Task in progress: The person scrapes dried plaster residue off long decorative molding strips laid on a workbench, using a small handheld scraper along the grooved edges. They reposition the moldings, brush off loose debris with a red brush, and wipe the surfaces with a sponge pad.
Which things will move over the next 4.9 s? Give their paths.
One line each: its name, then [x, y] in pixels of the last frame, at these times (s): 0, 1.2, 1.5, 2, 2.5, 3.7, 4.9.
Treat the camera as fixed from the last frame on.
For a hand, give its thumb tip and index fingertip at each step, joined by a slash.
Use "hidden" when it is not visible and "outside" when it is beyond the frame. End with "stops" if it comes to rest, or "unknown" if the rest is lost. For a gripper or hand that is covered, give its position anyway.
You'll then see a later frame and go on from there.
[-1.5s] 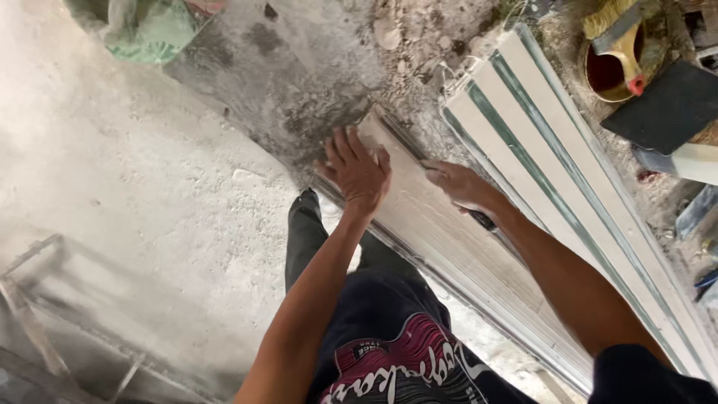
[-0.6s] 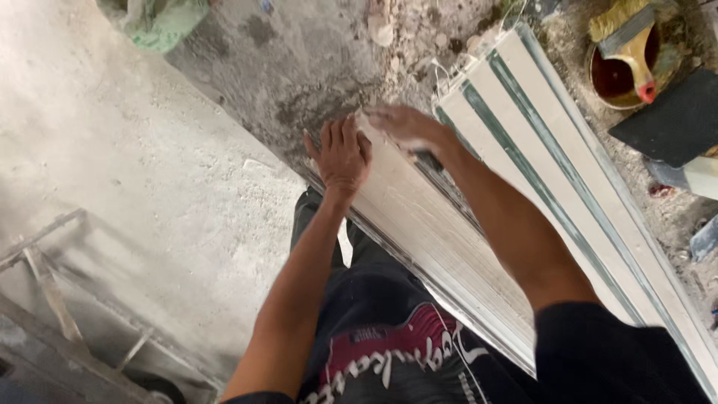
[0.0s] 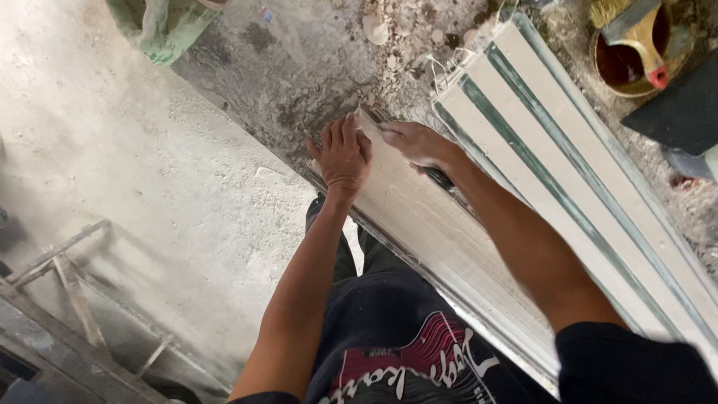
putty knife with black and yellow handle: [420, 160] [517, 242] [461, 137] [434, 174] [581, 325] [633, 386] outside
left hand: [357, 133]/[350, 116] [360, 132]/[352, 114] [361, 131]/[353, 113] [352, 134]/[345, 119] [351, 147]/[321, 125] [585, 382]/[591, 362] [590, 399]/[578, 358]
right hand: [374, 125]/[371, 122] [514, 238]/[498, 215] [409, 130]/[392, 102] [430, 181]/[434, 153] [576, 329]/[583, 328] [624, 377]/[630, 360] outside

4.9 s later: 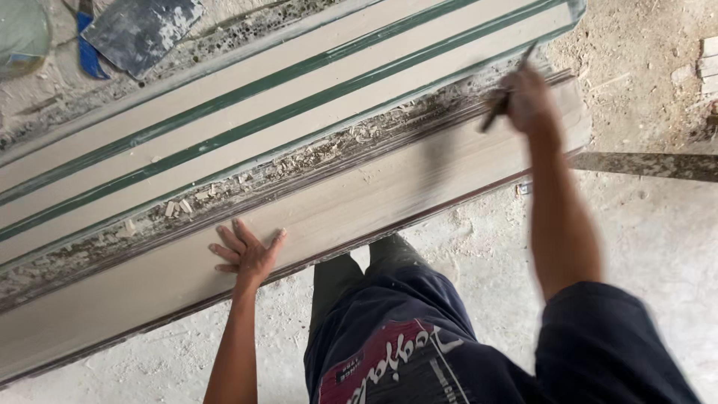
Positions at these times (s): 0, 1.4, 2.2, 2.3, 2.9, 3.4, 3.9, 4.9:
putty knife with black and yellow handle: [507, 90] [466, 85] [118, 202] [79, 218] outside outside outside outside
left hand: [284, 234]/[235, 221] [316, 212]/[271, 214] [171, 296]/[129, 309] [141, 310]/[101, 325] outside outside outside outside
right hand: [513, 73]/[501, 83] [482, 95]/[480, 87] [148, 203]/[151, 184] [108, 216]/[114, 198] outside outside outside outside

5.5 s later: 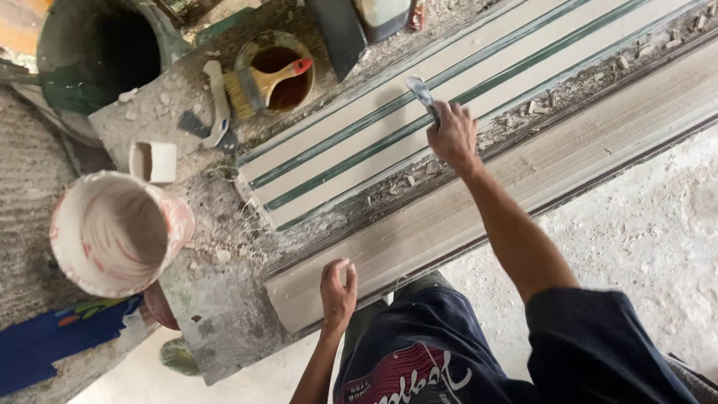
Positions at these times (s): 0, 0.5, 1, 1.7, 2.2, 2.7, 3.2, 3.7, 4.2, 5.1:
putty knife with black and yellow handle: [429, 103] [433, 74] [430, 64] stops
dark flat rectangular scraper plate: hidden hidden hidden [510, 27] [309, 252] [219, 245] [207, 278] [204, 266] [282, 315] [193, 363]
left hand: [348, 267]/[343, 263] [311, 280]/[305, 273] [314, 290]/[310, 293] [324, 256]/[316, 249] [301, 249]/[303, 249] [204, 287]/[201, 281] [228, 282]/[200, 274] [240, 274]/[225, 255] [233, 273]/[232, 250] [200, 361]/[205, 340]
right hand: [437, 125]/[436, 106] [454, 53]/[443, 54] outside [499, 69]/[506, 56] [335, 253]/[324, 243] [260, 242]/[241, 237] [249, 261]/[235, 256] [251, 268]/[237, 259] [312, 311]/[319, 294] [228, 354]/[225, 340]

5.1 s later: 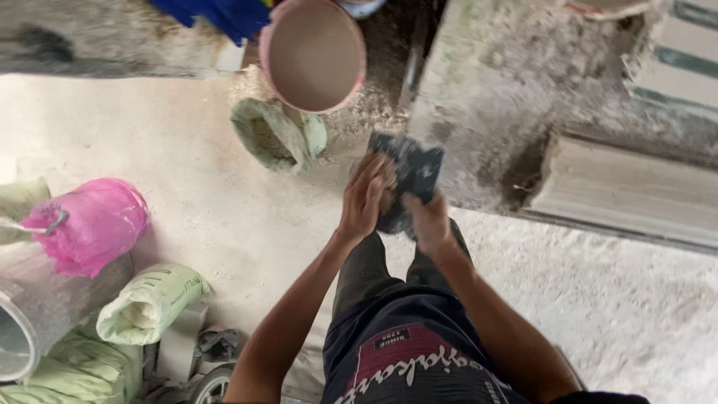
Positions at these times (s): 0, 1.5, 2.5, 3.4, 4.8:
dark flat rectangular scraper plate: [404, 180] [367, 172] [420, 211] outside outside
left hand: [371, 175]/[375, 154] [351, 173]/[366, 174] [387, 154]/[386, 167] [631, 200]/[604, 218] [658, 236]/[637, 186]
right hand: [401, 190]/[400, 171] [377, 181]/[379, 164] [438, 228]/[441, 206] outside outside

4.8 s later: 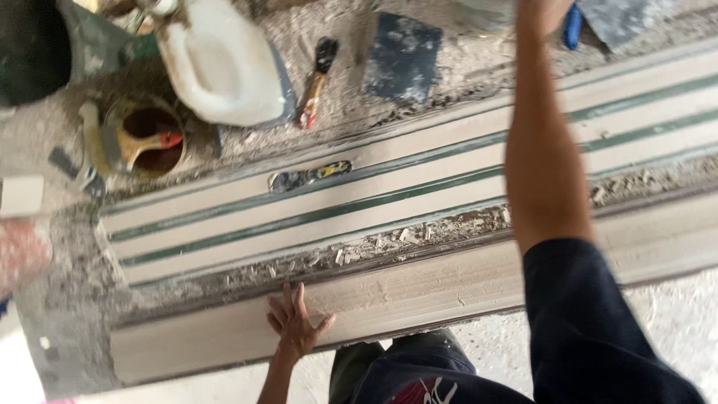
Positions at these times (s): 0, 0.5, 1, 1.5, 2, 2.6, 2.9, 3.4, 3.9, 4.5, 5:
red plastic brush: hidden [464, 16] [169, 276] [407, 231] [274, 253] [358, 229] [579, 176] [536, 193] outside [692, 144] outside
left hand: [336, 319]/[300, 284] [340, 300]/[304, 266] [252, 343]/[232, 331] [196, 375]/[176, 371] [233, 334]/[209, 330] [306, 330]/[280, 326] [347, 368]/[326, 369] [441, 358]/[415, 357] [514, 340]/[492, 341] [706, 261]/[687, 255] [645, 277]/[623, 272]
right hand: outside [504, 32]/[484, 51] [188, 282]/[191, 274] [399, 223]/[411, 209] [283, 262]/[288, 243] [382, 235]/[379, 212] [591, 162]/[596, 164] [557, 195]/[526, 166] outside [713, 133]/[707, 124] outside

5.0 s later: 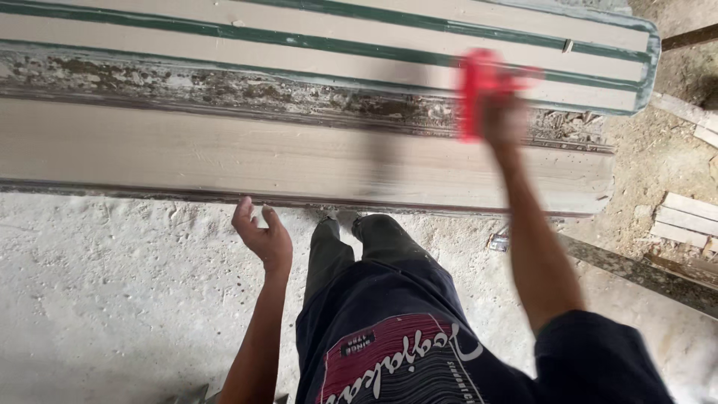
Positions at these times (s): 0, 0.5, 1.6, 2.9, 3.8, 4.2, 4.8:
red plastic brush: [482, 92] [509, 120] [449, 106] [516, 82] [465, 178] [506, 204] [643, 215]
left hand: [267, 207]/[248, 197] [251, 206]/[229, 199] [386, 179]/[374, 166] [391, 171]/[382, 157] [367, 175]/[357, 165] [350, 197]/[340, 186] [316, 218]/[310, 212]
right hand: [507, 81]/[482, 65] [513, 138]/[517, 121] [483, 129]/[472, 118] [544, 85]/[528, 87] [483, 188]/[482, 190] [544, 225]/[546, 219] [638, 227]/[631, 242]

